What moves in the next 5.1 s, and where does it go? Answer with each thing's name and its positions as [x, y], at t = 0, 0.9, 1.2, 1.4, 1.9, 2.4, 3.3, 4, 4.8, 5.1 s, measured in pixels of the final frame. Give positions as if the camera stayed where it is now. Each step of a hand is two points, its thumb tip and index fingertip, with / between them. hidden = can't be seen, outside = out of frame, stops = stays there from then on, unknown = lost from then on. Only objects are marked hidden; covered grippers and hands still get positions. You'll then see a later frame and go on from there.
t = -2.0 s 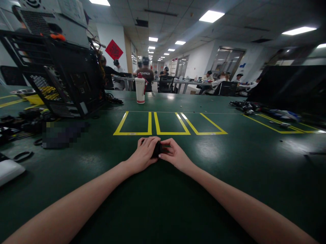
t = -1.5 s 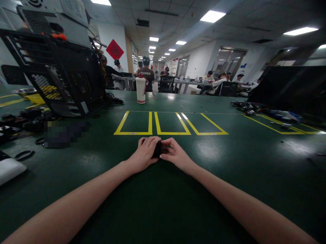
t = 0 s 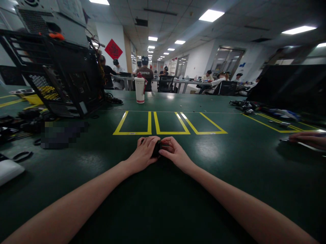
right hand: [161, 152]/[162, 143] [160, 157]/[160, 143] [161, 152]/[161, 142] [160, 155]/[161, 143] [160, 153]/[161, 143] [161, 152]/[162, 143] [160, 157]/[161, 143] [161, 154]/[162, 145] [161, 154]/[162, 142] [161, 158]/[162, 144]

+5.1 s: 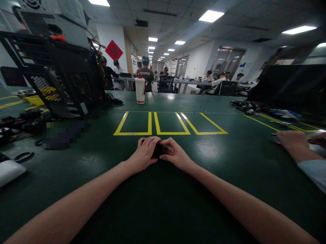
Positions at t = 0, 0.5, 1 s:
black cylindrical body: [156, 150] [156, 150] [150, 145]
black round cap: [160, 149] [163, 149] [168, 152]
left hand: [156, 157]/[162, 140] [157, 157]/[162, 140] [156, 152]/[154, 139]

